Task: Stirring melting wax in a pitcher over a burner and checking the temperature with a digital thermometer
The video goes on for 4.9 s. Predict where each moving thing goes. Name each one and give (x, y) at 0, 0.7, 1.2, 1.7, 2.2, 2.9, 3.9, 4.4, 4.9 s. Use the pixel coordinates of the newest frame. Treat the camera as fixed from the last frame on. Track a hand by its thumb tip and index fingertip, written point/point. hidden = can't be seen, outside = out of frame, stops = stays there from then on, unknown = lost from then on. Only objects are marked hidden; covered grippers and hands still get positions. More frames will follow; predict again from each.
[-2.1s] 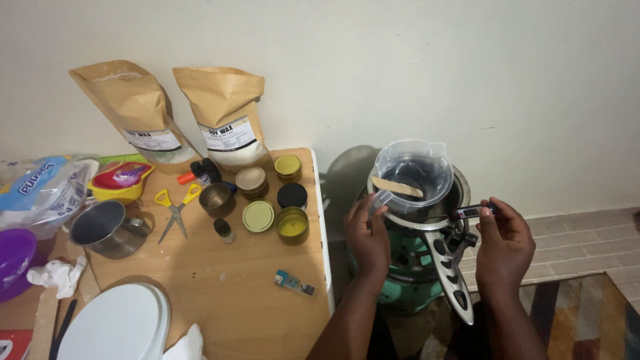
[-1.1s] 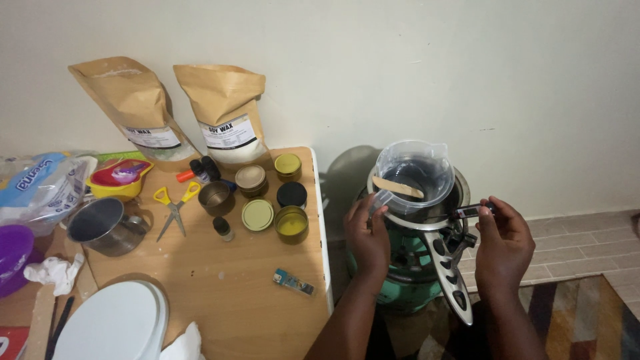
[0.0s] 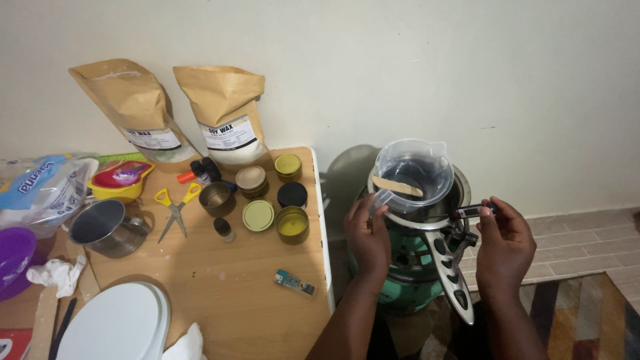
digital probe thermometer: (470, 212) (470, 212) (470, 211) (470, 211) (494, 212) (572, 216) (304, 260) (251, 263) (243, 268)
right hand: (485, 212)/(490, 200) (485, 211)/(491, 201) (486, 212)/(491, 200) (485, 213)/(490, 201) (518, 215)/(522, 206) (617, 227)/(617, 212) (330, 257)/(325, 252) (272, 274)/(268, 267) (405, 333)/(400, 334)

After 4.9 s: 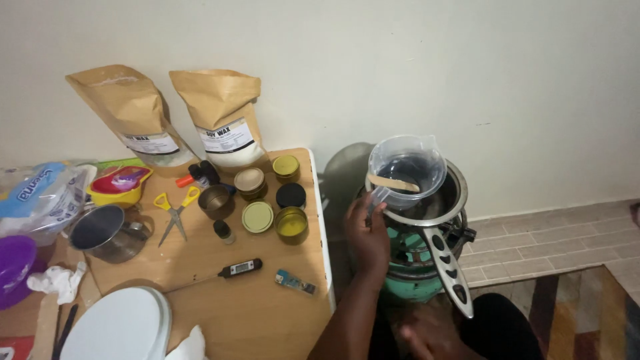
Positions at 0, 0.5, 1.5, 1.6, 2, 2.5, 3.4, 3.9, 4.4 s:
clear plastic pitcher: (406, 171) (415, 175) (413, 173) (413, 173) (411, 171) (417, 180) (425, 174) (421, 180) (416, 183)
wooden stirring stick: (394, 184) (394, 184) (394, 184) (394, 184) (394, 184) (394, 184) (415, 189) (427, 192) (422, 185)
right hand: (405, 329)/(400, 331) (401, 276)/(408, 272) (408, 270)/(415, 264) (408, 266)/(414, 256) (407, 267)/(412, 258) (403, 272)/(408, 277) (384, 223)/(384, 184) (440, 188)/(441, 184) (454, 198)/(442, 189)

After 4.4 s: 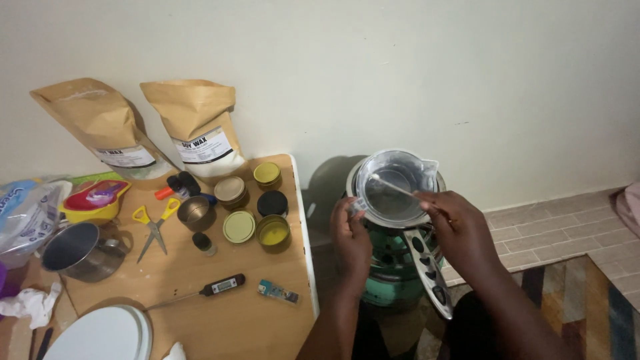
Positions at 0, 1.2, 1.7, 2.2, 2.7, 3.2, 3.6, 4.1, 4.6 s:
wooden stirring stick: (398, 189) (393, 202) (398, 191) (392, 219) (407, 187) (399, 179) (390, 199) (390, 201) (384, 194)
right hand: (428, 201)/(416, 193) (408, 212)/(406, 211) (410, 202)/(409, 209) (404, 233)/(393, 237) (425, 188)/(419, 185) (424, 186)/(414, 180) (405, 202)/(402, 201) (406, 199)/(403, 207) (397, 198)/(395, 200)

